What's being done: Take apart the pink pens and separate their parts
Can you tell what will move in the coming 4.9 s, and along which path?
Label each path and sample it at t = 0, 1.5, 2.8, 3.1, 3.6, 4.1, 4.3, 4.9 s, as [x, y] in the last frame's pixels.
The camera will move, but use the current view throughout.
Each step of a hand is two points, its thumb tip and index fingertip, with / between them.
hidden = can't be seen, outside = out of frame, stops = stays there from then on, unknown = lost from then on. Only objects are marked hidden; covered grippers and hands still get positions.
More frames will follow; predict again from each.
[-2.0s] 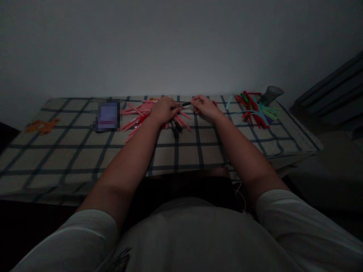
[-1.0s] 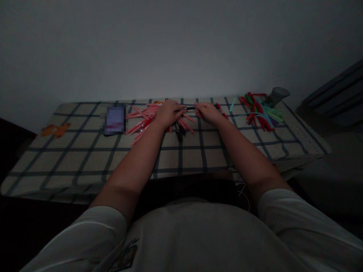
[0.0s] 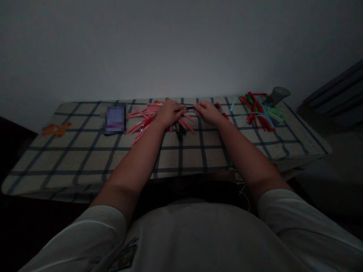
black pen with clear barrel: [185, 108] [186, 109] [186, 109] [188, 110] [191, 107] [197, 105] [196, 108] [195, 109]
left hand: [184, 111]/[186, 107] [185, 112]/[186, 109] [186, 111]/[186, 112] [188, 112]/[187, 115] [187, 110]/[189, 110] [194, 124]/[191, 117] [194, 127]/[189, 121] [193, 128]/[187, 122]
right hand: [192, 105]/[197, 112] [193, 105]/[198, 111] [192, 101]/[197, 113] [191, 101]/[198, 112] [185, 103]/[190, 109] [196, 90]/[197, 103] [194, 92]/[195, 105] unknown

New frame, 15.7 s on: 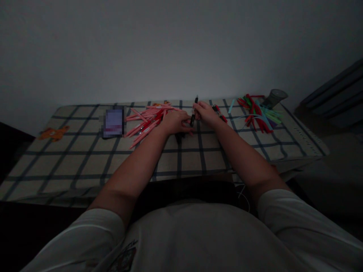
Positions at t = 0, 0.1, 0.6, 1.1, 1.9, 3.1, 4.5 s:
black pen with clear barrel: [195, 110] [195, 110] [194, 108] [196, 108] [219, 104] [220, 110] [216, 108]
left hand: [191, 129]/[188, 123] [191, 129]/[189, 123] [191, 127]/[189, 122] [190, 125]/[190, 119] [187, 119]/[189, 115] [185, 115]/[186, 112] [183, 112]/[184, 108]
right hand: [190, 104]/[196, 110] [190, 104]/[195, 109] [191, 105]/[192, 107] [193, 103]/[192, 102] [216, 104]/[214, 102] [212, 106]/[214, 102] [190, 111]/[188, 112]

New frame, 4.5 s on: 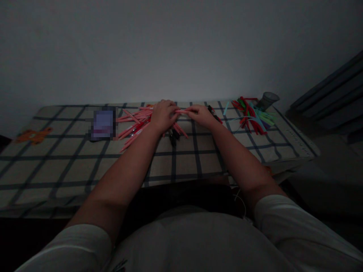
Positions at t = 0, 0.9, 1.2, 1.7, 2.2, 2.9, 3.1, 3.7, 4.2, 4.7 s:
right hand: [185, 113]/[183, 114] [185, 101]/[193, 115] [184, 101]/[193, 115] [185, 102]/[192, 116] [186, 105]/[192, 117] [185, 106]/[191, 117] [185, 107]/[190, 116] [186, 109]/[188, 116] [187, 110]/[188, 116] [188, 104]/[192, 117]

